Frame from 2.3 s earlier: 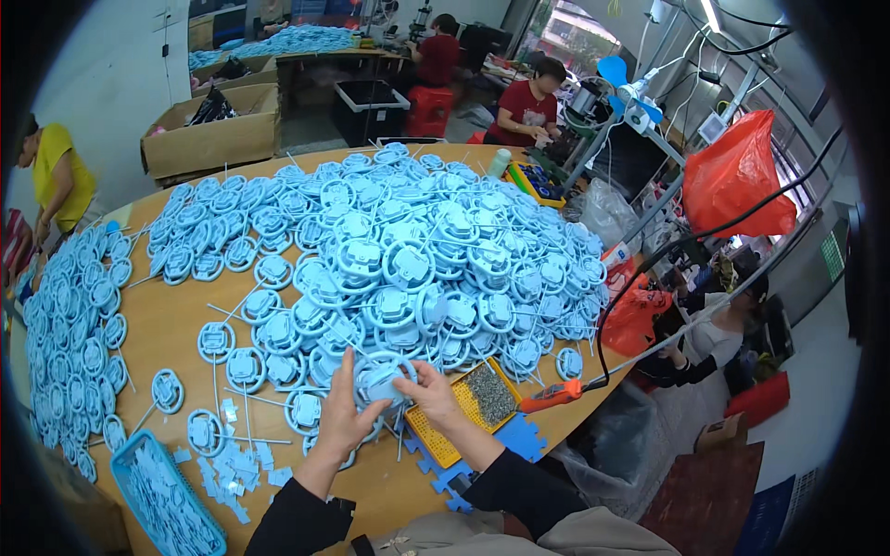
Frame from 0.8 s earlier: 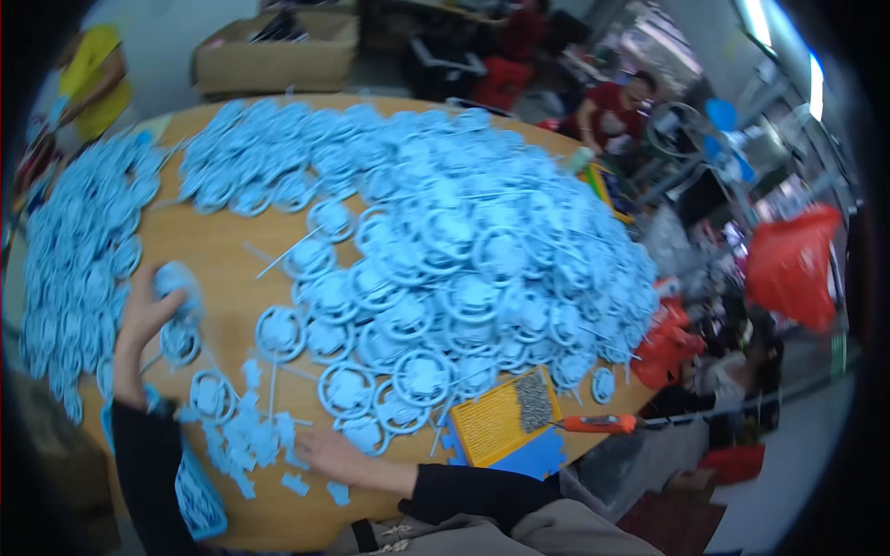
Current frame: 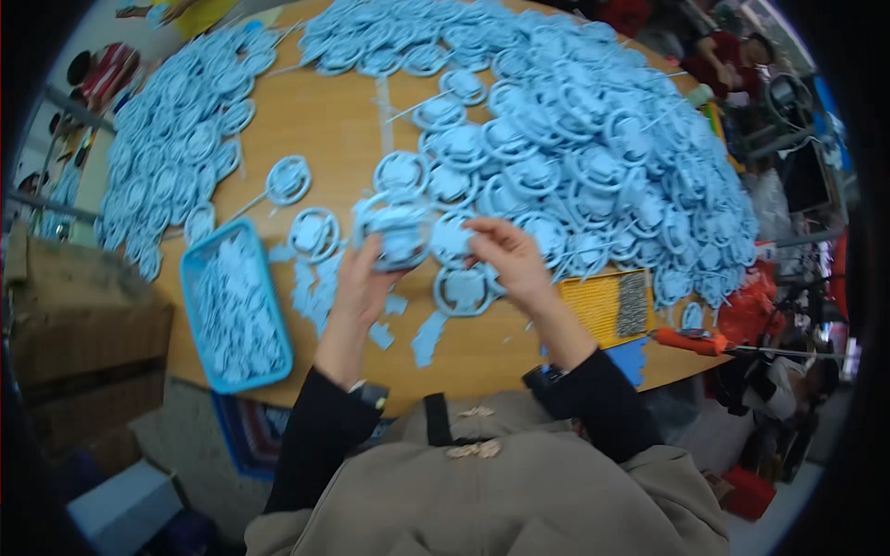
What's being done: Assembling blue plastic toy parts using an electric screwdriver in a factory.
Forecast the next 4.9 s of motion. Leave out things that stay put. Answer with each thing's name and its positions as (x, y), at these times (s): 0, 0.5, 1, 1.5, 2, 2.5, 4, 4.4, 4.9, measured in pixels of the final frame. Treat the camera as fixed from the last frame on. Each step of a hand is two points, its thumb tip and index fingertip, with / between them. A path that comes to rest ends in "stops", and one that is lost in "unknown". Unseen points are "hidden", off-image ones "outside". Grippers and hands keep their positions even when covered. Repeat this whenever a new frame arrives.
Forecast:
blue toy steering wheel: (394, 231) (437, 243) (475, 236) (669, 184) hidden hidden hidden hidden hidden
blue toy steering wheel: (400, 175) (400, 175) (400, 175) (400, 175) (390, 182) (440, 136) (449, 204) (462, 218) (485, 236)
small blue battery cover: (453, 240) (451, 253) (473, 251) hidden hidden hidden hidden hidden hidden
small blue battery cover: hidden hidden hidden hidden hidden (411, 336) (491, 224) (472, 220) (486, 242)
left hand: (368, 241)/(382, 225) (443, 256)/(432, 223) (473, 248)/(461, 225) (484, 240)/(471, 207) (388, 202)/(372, 163) (443, 145)/(428, 114) (445, 209)/(414, 181) (468, 245)/(429, 201) (476, 260)/(444, 204)
right hand: (463, 245)/(453, 234) (469, 253)/(486, 240) (492, 252)/(490, 243) (662, 204)/(653, 196) (429, 336)/(424, 331) (428, 334)/(425, 324) (500, 228)/(498, 217) (484, 233)/(485, 225) (497, 236)/(499, 213)

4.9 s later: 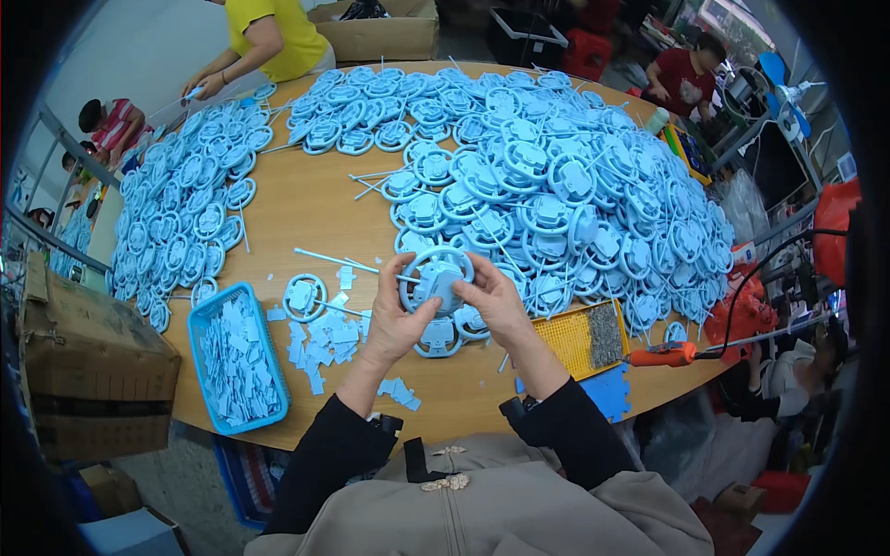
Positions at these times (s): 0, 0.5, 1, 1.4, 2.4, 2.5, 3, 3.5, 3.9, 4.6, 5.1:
blue toy steering wheel: (439, 281) (476, 291) hidden hidden hidden hidden hidden hidden hidden hidden hidden
blue toy steering wheel: (305, 296) (305, 296) (301, 297) (287, 306) (427, 282) (477, 247) hidden hidden hidden hidden hidden
small blue battery cover: hidden hidden hidden (364, 386) (457, 296) (508, 297) (575, 347) (502, 306) (485, 300) (469, 345) (440, 391)
left hand: (438, 303)/(407, 258) (464, 321)/(444, 260) (311, 298)/(286, 267) (287, 299)/(279, 293) (425, 281)/(420, 264) (470, 245)/(466, 233) (647, 176)/(628, 150) (386, 119)/(367, 105) (381, 110)/(360, 104) (379, 270)/(378, 254) (325, 265)/(296, 248)
right hand: (455, 282)/(459, 262) (495, 289)/(502, 282) (405, 391)/(398, 369) (389, 393)/(383, 381) (467, 299)/(465, 305) (517, 302)/(513, 307) (579, 354)/(577, 355) (507, 307)/(504, 303) (488, 299)/(485, 295) (477, 347)/(472, 341) (454, 392)/(453, 390)

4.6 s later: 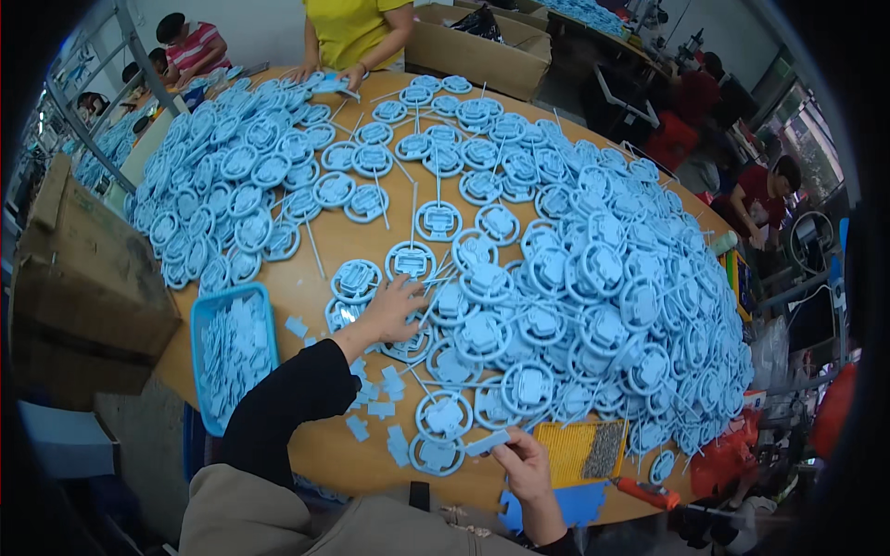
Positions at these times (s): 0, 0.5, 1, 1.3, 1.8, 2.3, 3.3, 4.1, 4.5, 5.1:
blue toy steering wheel: (356, 281) (342, 289) (403, 385) (429, 396) (494, 416) (667, 386) hidden hidden hidden hidden
blue toy steering wheel: (346, 314) (346, 314) (346, 314) (346, 314) (346, 314) (346, 314) (349, 331) (477, 425) (505, 462) (507, 475)
small blue battery cover: (487, 443) (440, 467) (414, 400) (432, 399) (488, 418) hidden hidden hidden hidden hidden
left hand: (417, 322)/(421, 305) (362, 294)/(337, 262) (387, 379)/(386, 368) (427, 407)/(415, 382) (490, 427)/(487, 397) (513, 402)/(510, 357) (362, 339)/(347, 315) (460, 443)/(465, 412) (482, 453)/(495, 444) (512, 485)/(526, 457)
right hand: (494, 448)/(491, 441) (453, 473)/(452, 470) (420, 410)/(418, 412) (439, 406)/(438, 412) (499, 422)/(504, 402) (656, 393)/(651, 387) (401, 445)/(405, 427) (490, 461)/(494, 452) (511, 513)/(512, 511) (520, 510)/(535, 494)

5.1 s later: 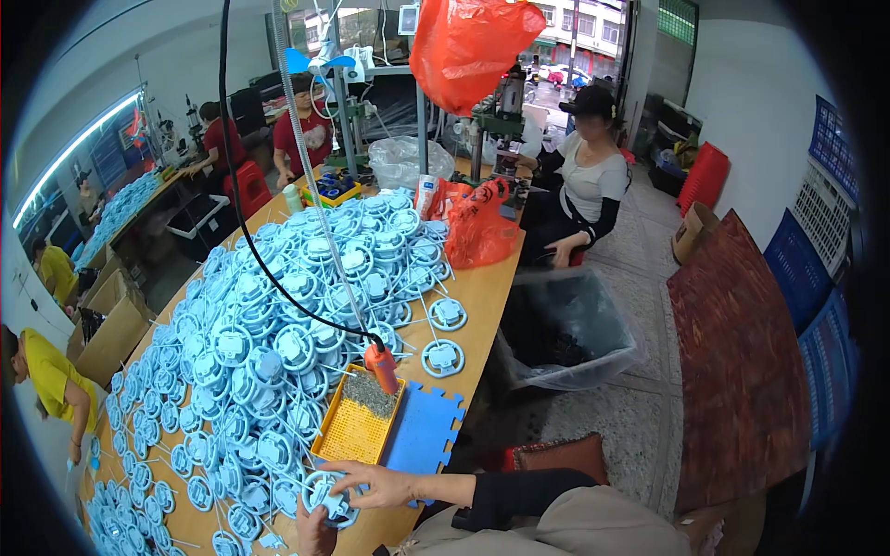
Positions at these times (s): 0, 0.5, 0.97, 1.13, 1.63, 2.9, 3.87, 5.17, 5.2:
blue toy steering wheel: (331, 498) (334, 490) (222, 447) (220, 436) hidden hidden hidden hidden hidden
blue toy steering wheel: hidden hidden hidden hidden (478, 433) (474, 442) (372, 504) (352, 533) (347, 530)
red plastic stool with brown cushion: (556, 461) hidden hidden hidden (560, 486) (577, 485) hidden hidden hidden
left hand: (323, 500)/(320, 478) (346, 505)/(313, 482) (226, 451)/(215, 443) (212, 441)/(193, 445) (224, 474)/(218, 464) unknown
right hand: (349, 501)/(329, 488) (346, 489)/(339, 473) (359, 485)/(356, 471) (385, 479)/(381, 469) (512, 470)/(517, 464) (473, 451)/(479, 432) (497, 458)/(498, 457) (436, 493)/(429, 495) (431, 489)/(423, 491)

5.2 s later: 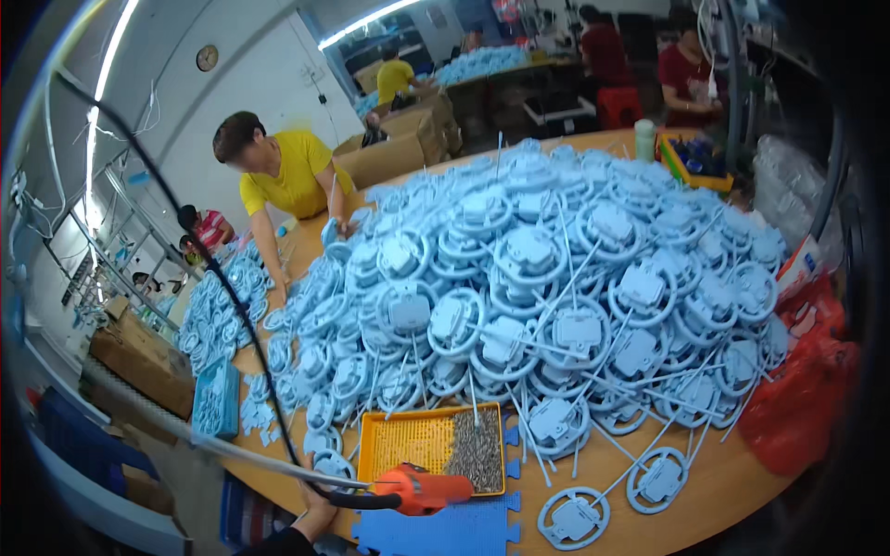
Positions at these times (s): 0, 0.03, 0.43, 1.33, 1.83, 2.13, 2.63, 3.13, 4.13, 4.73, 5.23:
orange electric screwdriver: (423, 489) (423, 489) (423, 489) (423, 489) (423, 489) (423, 489) (423, 489) (423, 489) (445, 491) (414, 450) (396, 474)
blue toy steering wheel: (331, 473) (331, 467) (343, 469) (326, 473) (326, 473) (326, 473) (326, 473) (326, 473) (326, 473) (331, 470) (344, 498)
left hand: (321, 471)/(310, 456) (322, 471)/(310, 455) (330, 468)/(320, 452) outside/(404, 536) (404, 547)/(416, 532) outside/(372, 530) outside outside (487, 481)/(489, 472) (335, 482)/(316, 459) (341, 515)/(331, 485)
right hand: (439, 533)/(441, 525) (442, 527)/(444, 518) (476, 520)/(481, 507) (541, 530)/(560, 515) (576, 511)/(605, 492) (576, 511)/(609, 495) unknown

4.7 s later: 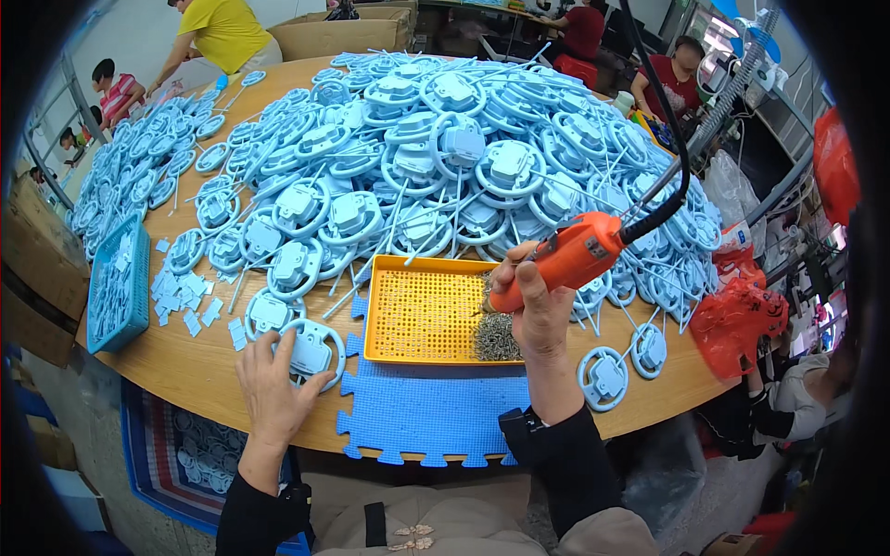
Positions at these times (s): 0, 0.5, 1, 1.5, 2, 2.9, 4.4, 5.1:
orange electric screwdriver: (559, 263) (574, 279) (628, 296) (639, 306) (595, 286) (558, 268) (625, 296) (548, 398)
blue toy steering wheel: (310, 354) (338, 393) (384, 412) (384, 412) (384, 412) (385, 407) (419, 408) (420, 408)
left hand: (320, 371)/(293, 339) (341, 419)/(329, 372) (451, 348)/(448, 340) (498, 334)/(497, 331) (478, 310)/(482, 307) (420, 436)/(413, 390) (490, 342)/(483, 332) (445, 419)/(442, 400)
right hand: (522, 264)/(518, 253) (564, 298)/(536, 272) (621, 322)/(593, 285) (633, 331)/(601, 292) (579, 311)/(555, 276) (534, 282)/(521, 267) (639, 315)/(590, 278) (544, 426)/(502, 370)

